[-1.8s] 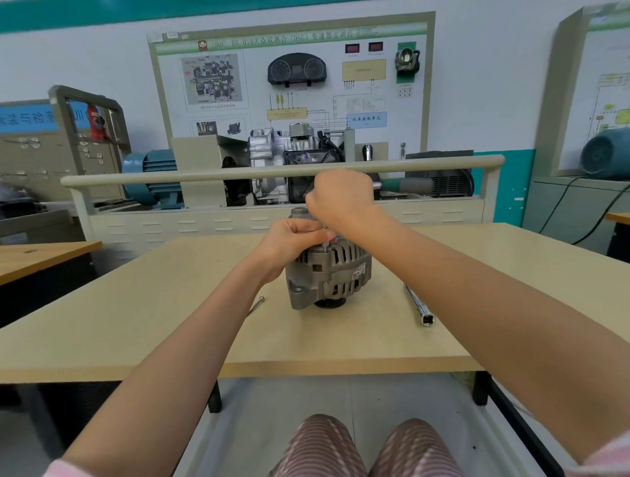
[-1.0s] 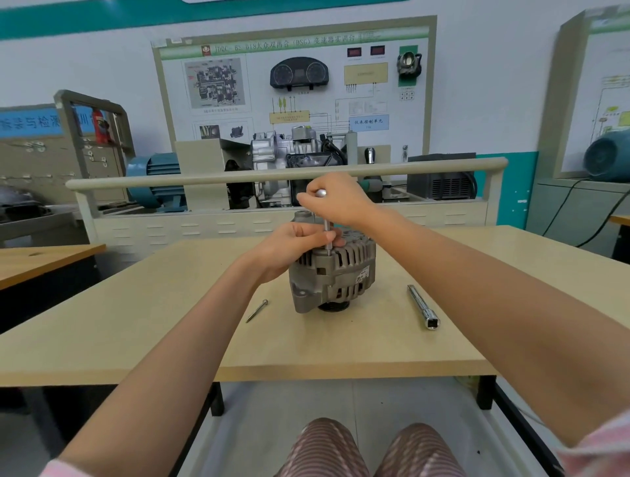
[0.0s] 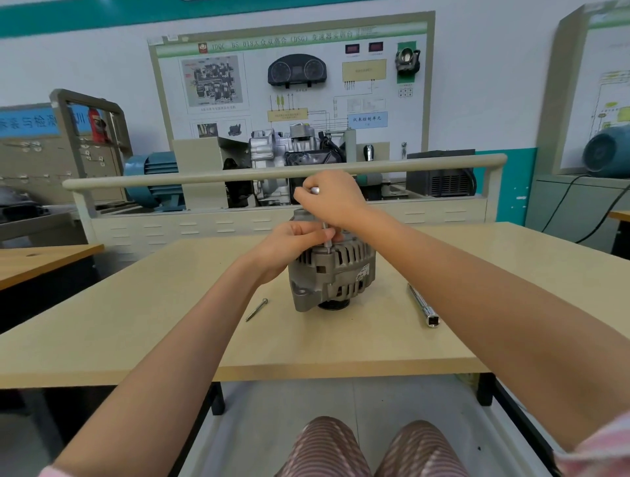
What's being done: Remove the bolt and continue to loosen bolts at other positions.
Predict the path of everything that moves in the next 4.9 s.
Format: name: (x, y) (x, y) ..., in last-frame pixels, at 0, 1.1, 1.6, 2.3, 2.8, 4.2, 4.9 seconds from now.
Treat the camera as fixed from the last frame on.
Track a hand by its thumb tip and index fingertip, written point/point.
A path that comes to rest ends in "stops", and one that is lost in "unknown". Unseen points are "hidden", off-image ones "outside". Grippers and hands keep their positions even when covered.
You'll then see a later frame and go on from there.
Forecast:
ratchet wrench with green and grey handle: (329, 191) (329, 191) (373, 182) (338, 188) (374, 179) (328, 190) (373, 183)
left hand: (333, 231)/(344, 235) (336, 230)/(345, 237) (331, 236)/(337, 246) (338, 231)/(345, 238) stops
right hand: (299, 189)/(318, 204) (304, 196)/(319, 204) (328, 190)/(326, 200) (309, 193)/(325, 201) (312, 188)/(319, 195) (298, 191)/(306, 211) (311, 189)/(323, 200)

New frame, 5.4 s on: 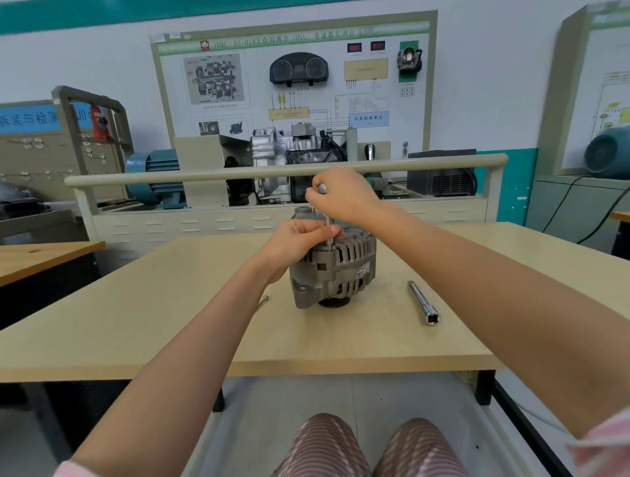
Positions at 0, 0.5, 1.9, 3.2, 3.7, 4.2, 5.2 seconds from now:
ratchet wrench with green and grey handle: (337, 187) (374, 181) (330, 188) (334, 188) (379, 185) (332, 187) (330, 190)
right hand: (313, 189)/(328, 199) (315, 185)/(322, 191) (300, 191)/(317, 206) (312, 187)/(329, 200) (323, 181)/(329, 189) (302, 187)/(313, 207) (306, 179)/(311, 206)

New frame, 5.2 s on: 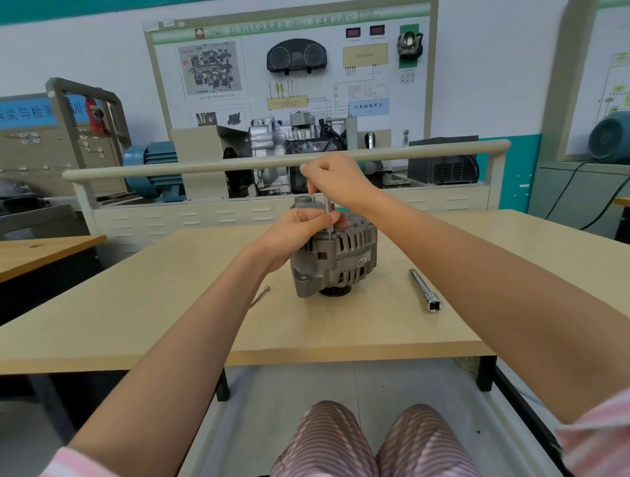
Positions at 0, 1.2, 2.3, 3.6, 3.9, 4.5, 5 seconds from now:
ratchet wrench with green and grey handle: (330, 177) (336, 174) (343, 172) (383, 173) (333, 174) (374, 171) (345, 171)
right hand: (305, 167)/(310, 194) (310, 165)/(324, 186) (314, 161)/(327, 184) (319, 167)/(330, 178) (303, 170)/(320, 188) (319, 170)/(331, 182) (304, 174)/(324, 187)

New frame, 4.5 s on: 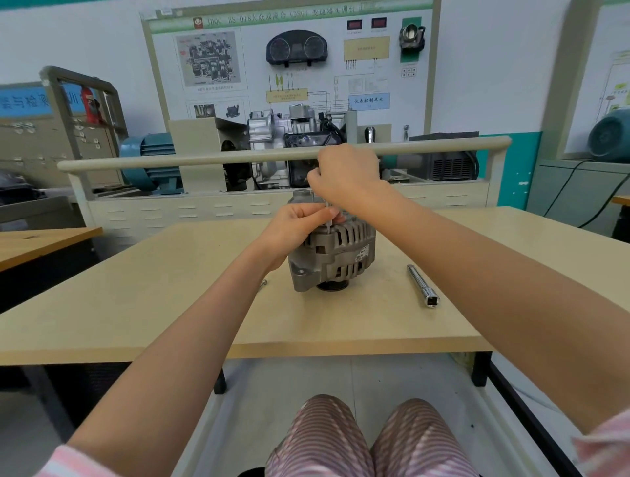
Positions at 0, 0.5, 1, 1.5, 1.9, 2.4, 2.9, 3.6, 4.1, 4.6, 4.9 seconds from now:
ratchet wrench with green and grey handle: (374, 164) (344, 164) (340, 166) (374, 159) (329, 166) (381, 163) (330, 167) (353, 158) (368, 155) (333, 165) (327, 166)
right hand: (318, 162)/(330, 175) (302, 166)/(322, 180) (312, 165)/(325, 178) (314, 160)/(325, 172) (304, 164)/(320, 179) (323, 162)/(326, 166) (302, 175)/(318, 184) (302, 168)/(319, 182) (314, 162)/(326, 174) (305, 164)/(322, 178) (302, 166)/(316, 186)

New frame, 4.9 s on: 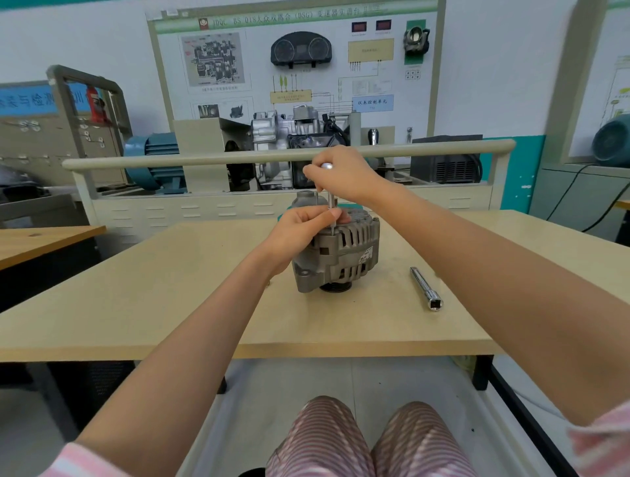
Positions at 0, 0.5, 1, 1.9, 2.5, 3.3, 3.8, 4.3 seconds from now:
ratchet wrench with green and grey handle: (333, 168) (386, 166) (336, 168) (360, 156) (375, 156) (337, 167) (382, 164) (336, 170)
left hand: (338, 209)/(350, 215) (338, 210)/(349, 217) (338, 209)/(347, 215) (334, 211)/(345, 219) (329, 218)/(336, 228) (337, 212)/(347, 212) (332, 217)/(339, 225) (336, 211)/(350, 214)
right hand: (307, 167)/(321, 188) (322, 163)/(331, 173) (308, 164)/(326, 179) (304, 160)/(311, 180) (306, 165)/(320, 156) (311, 154)/(316, 180) (310, 164)/(323, 169) (314, 158)/(320, 184)

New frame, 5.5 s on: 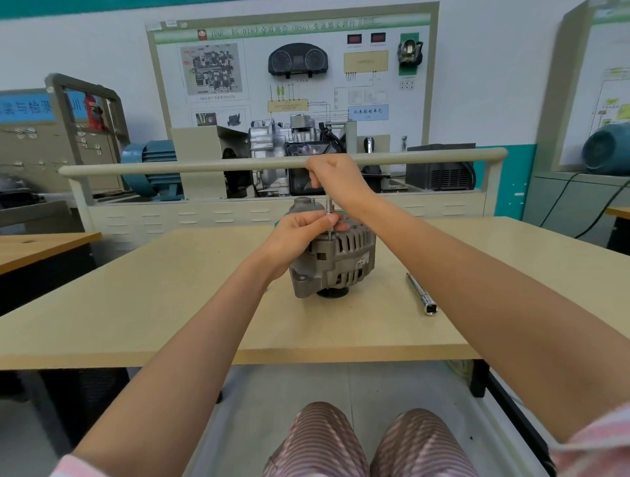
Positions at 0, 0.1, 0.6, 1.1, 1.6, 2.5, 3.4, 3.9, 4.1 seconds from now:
ratchet wrench with green and grey handle: (332, 175) (333, 175) (363, 171) (333, 173) (374, 172) (371, 170) (374, 167) (331, 176) (331, 174)

